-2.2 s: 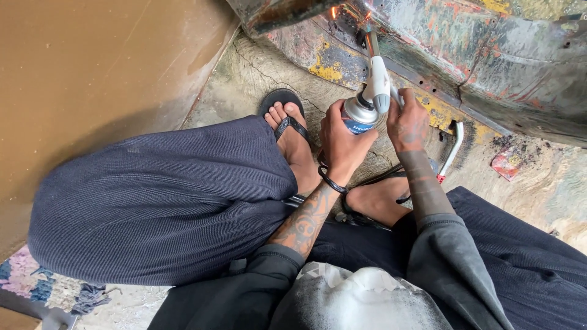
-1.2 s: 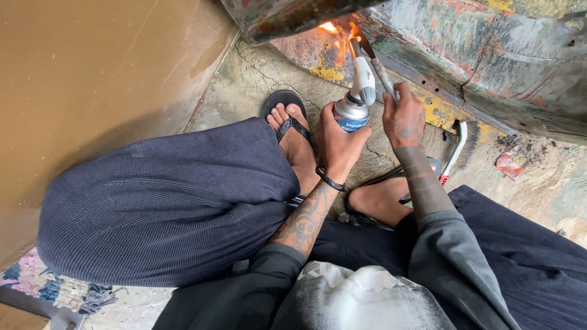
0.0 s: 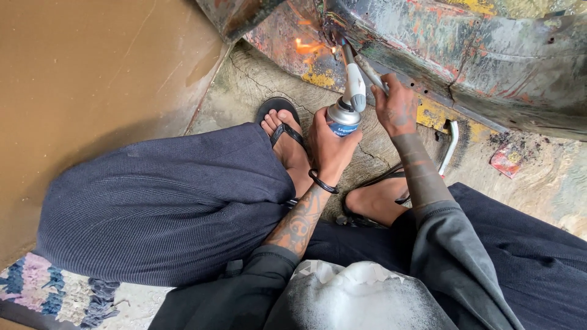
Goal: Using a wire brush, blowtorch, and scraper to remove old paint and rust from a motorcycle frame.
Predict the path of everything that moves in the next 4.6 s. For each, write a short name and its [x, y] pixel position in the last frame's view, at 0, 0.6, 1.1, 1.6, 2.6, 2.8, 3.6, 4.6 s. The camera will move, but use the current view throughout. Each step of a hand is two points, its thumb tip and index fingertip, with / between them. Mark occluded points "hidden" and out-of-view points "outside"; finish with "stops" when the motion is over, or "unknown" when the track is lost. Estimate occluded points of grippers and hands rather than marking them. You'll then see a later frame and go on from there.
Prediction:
metal scraper with pale handle: [366, 67] [371, 60] [381, 69] [366, 72] [377, 66] [372, 63] [361, 69] [357, 69]
right hand: [375, 87]/[381, 82] [389, 78]/[391, 62] [395, 94]/[401, 85] [374, 92]/[379, 89] [390, 92]/[394, 82] [382, 87]/[387, 79] [366, 85]/[370, 79] [362, 90]/[369, 85]

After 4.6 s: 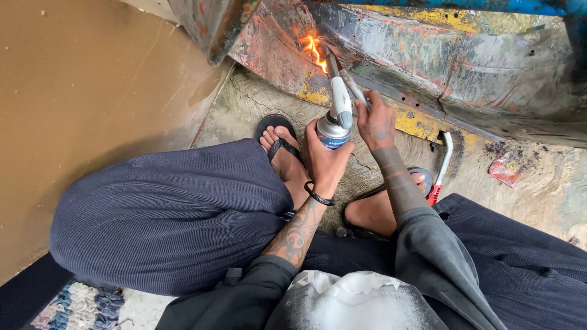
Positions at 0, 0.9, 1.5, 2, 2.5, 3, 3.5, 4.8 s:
metal scraper with pale handle: [349, 82] [370, 86] [361, 83] [356, 81] [356, 89] [381, 83] [374, 78] [354, 71]
right hand: [356, 102]/[362, 97] [384, 113]/[387, 108] [373, 109]/[375, 105] [369, 104]/[372, 99] [369, 106]/[370, 102] [398, 103]/[400, 100] [392, 93]/[396, 90] [367, 87]/[359, 98]

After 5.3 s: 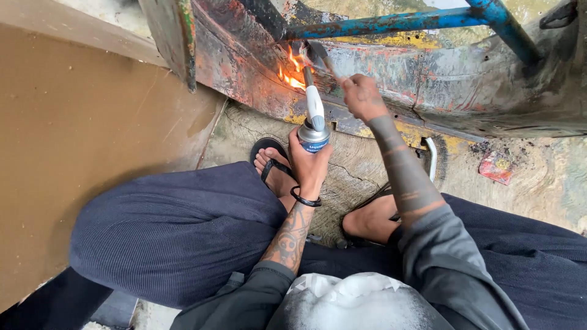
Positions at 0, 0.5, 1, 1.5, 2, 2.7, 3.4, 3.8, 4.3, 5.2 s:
metal scraper with pale handle: [331, 70] [336, 88] [340, 87] [343, 89] [345, 94] [341, 95] [339, 91] [339, 83] [338, 75] [345, 83]
right hand: [345, 81]/[344, 88] [348, 108]/[346, 94] [352, 107]/[350, 93] [354, 112]/[354, 97] [356, 118]/[354, 101] [351, 120]/[349, 102] [348, 116]/[347, 99] [348, 107]/[345, 90] [348, 95]/[345, 81] [358, 105]/[354, 91]

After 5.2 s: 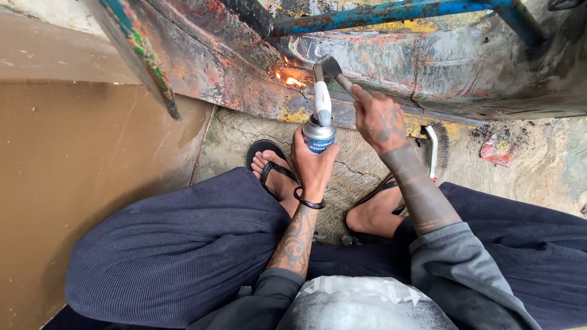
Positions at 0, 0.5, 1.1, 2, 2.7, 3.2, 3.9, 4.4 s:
blowtorch with blue gas canister: [321, 120] [321, 122] [319, 119] [314, 118] [312, 117] [311, 114] stops
metal scraper with pale handle: [342, 81] [340, 73] [340, 80] [333, 70] [316, 55] [316, 67] [315, 71] [315, 58]
left hand: [334, 149]/[309, 123] [335, 148]/[309, 122] [334, 147]/[308, 121] [331, 143]/[305, 119] [329, 142]/[303, 118] [329, 140]/[302, 118] [329, 139]/[299, 117] [327, 139]/[296, 119]
right hand: [358, 103]/[353, 89] [354, 93]/[349, 79] [356, 102]/[350, 87] [347, 92]/[344, 76] [332, 75]/[329, 62] [332, 88]/[326, 72] [333, 93]/[327, 78] [328, 80]/[324, 64]

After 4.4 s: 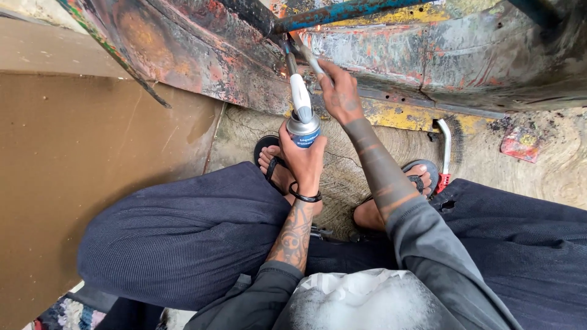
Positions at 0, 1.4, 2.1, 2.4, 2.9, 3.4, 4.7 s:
metal scraper with pale handle: [310, 58] [305, 59] [307, 68] [314, 61] [327, 68] [316, 70] [308, 65]
right hand: [324, 79]/[320, 64] [320, 78]/[317, 63] [326, 92]/[321, 75] [333, 86]/[326, 68] [351, 90]/[342, 74] [335, 93]/[329, 74] [327, 86]/[320, 70]

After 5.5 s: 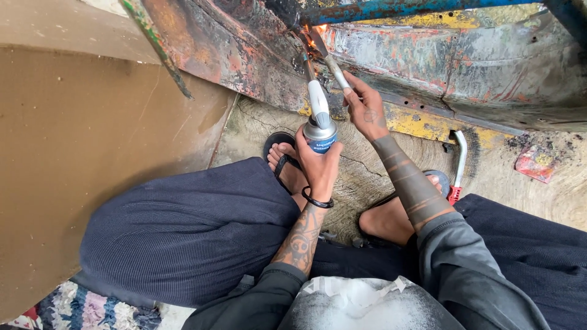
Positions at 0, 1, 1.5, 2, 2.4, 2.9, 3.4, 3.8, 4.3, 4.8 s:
metal scraper with pale handle: [332, 63] [353, 74] [331, 74] [359, 66] [343, 65] [335, 50] [343, 43] [352, 66] [346, 70] [340, 50]
right hand: [349, 87]/[344, 71] [369, 99]/[364, 82] [348, 98]/[343, 81] [378, 88]/[374, 72] [365, 89]/[359, 72] [350, 67]/[347, 56] [356, 60]/[352, 59] [365, 80]/[363, 77] [367, 90]/[361, 77] [357, 70]/[354, 56]

